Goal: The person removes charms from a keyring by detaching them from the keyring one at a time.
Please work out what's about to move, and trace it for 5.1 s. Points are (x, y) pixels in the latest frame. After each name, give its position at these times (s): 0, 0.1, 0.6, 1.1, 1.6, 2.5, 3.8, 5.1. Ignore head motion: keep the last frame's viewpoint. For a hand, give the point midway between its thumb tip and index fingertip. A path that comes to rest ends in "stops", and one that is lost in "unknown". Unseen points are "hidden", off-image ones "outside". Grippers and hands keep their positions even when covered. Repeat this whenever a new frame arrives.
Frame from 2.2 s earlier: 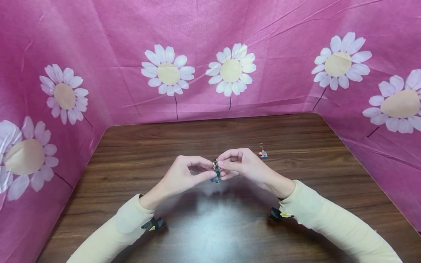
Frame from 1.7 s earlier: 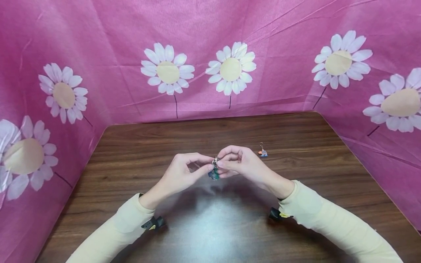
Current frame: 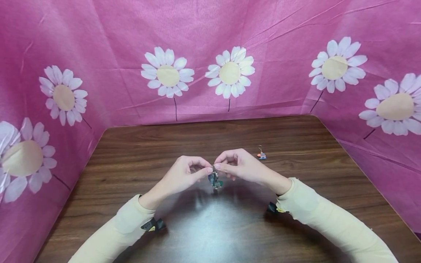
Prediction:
metal keyring with green figure charm: (215, 176) (215, 176) (215, 176) (214, 171) (215, 175) (214, 171) (214, 179) (223, 173)
blue figure charm: (211, 179) (212, 179) (212, 179) (211, 176) (213, 180) (211, 178) (211, 183) (174, 168)
left hand: (216, 172) (216, 173) (216, 172) (215, 170) (215, 175) (215, 173) (215, 175) (174, 160)

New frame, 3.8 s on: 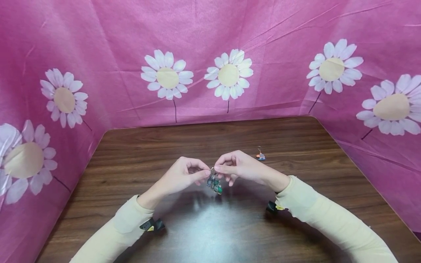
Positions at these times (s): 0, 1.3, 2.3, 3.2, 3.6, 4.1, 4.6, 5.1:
metal keyring with green figure charm: (214, 179) (222, 174) (217, 172) (217, 172) (218, 171) (215, 171) stops
blue figure charm: (210, 183) (173, 168) (134, 174) (138, 174) stops
left hand: (214, 175) (173, 160) (137, 161) (146, 164) (149, 166) (200, 173) (218, 173) (216, 170)
right hand: (218, 172) (225, 165) (222, 164) (223, 163) (223, 163) (220, 161) (218, 164) (217, 163)

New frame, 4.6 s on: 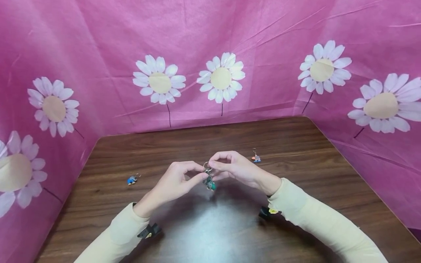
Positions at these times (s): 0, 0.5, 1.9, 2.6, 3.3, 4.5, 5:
metal keyring with green figure charm: (209, 175) (207, 175) (207, 173) (205, 171) (202, 165) (202, 165) (205, 163)
green figure charm: hidden hidden (212, 184) (208, 181) (211, 177) (210, 174) (214, 173)
left hand: (212, 177) (210, 174) (209, 168) (207, 168) (202, 162) (203, 163) (204, 159)

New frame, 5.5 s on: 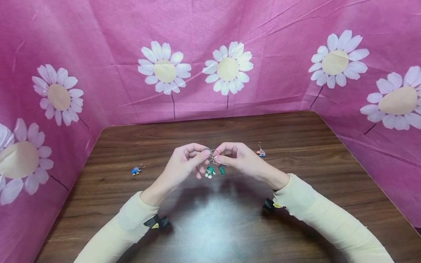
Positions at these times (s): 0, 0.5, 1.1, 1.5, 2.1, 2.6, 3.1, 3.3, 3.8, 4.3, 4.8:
metal keyring with green figure charm: (210, 162) (211, 167) (208, 170) (209, 165) (207, 174) (211, 171) (216, 173) (216, 172) (212, 167) (214, 168) (213, 163)
green figure charm: (222, 169) (221, 167) (225, 164) (225, 168) (224, 175) (222, 171) (221, 170) (224, 170) (233, 170) stops
left hand: (214, 154) (214, 160) (213, 164) (211, 162) (212, 170) (215, 172) (217, 173) (216, 172) (212, 165) stops

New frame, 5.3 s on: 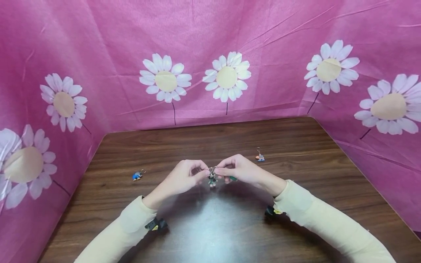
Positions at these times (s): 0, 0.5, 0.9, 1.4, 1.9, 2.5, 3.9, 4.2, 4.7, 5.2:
metal keyring with green figure charm: (212, 175) (214, 176) (213, 170) (209, 177) (212, 177) (211, 176) (210, 188) (206, 186) (201, 184) (202, 183)
green figure charm: (232, 178) (231, 180) (232, 175) (231, 179) (233, 174) (232, 176) (228, 166) (237, 162) (244, 162) (244, 160)
left hand: (213, 176) (218, 177) (215, 171) (212, 172) (215, 173) (215, 176) (213, 188) (209, 185) (204, 183) (204, 182)
right hand: (218, 174) (221, 175) (218, 170) (217, 174) (218, 170) (217, 172) (224, 157) (236, 153) (245, 152) (247, 152)

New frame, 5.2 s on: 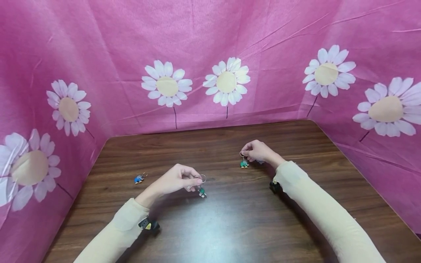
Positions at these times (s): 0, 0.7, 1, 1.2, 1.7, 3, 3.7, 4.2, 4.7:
metal keyring with green figure charm: (203, 185) (204, 185) (205, 182) (206, 180) (210, 174) (210, 173) (209, 177) (211, 177) (211, 182)
green figure charm: (244, 163) (243, 159) (243, 159) (243, 159) hidden (242, 154) stops
left hand: (205, 184) (207, 183) (208, 180) (210, 178) (214, 176) (211, 174) (213, 176) (213, 176) (215, 180)
right hand: (247, 154) (247, 153) (247, 152) (247, 151) (221, 165) (217, 175) (216, 176) (218, 170) (217, 180)

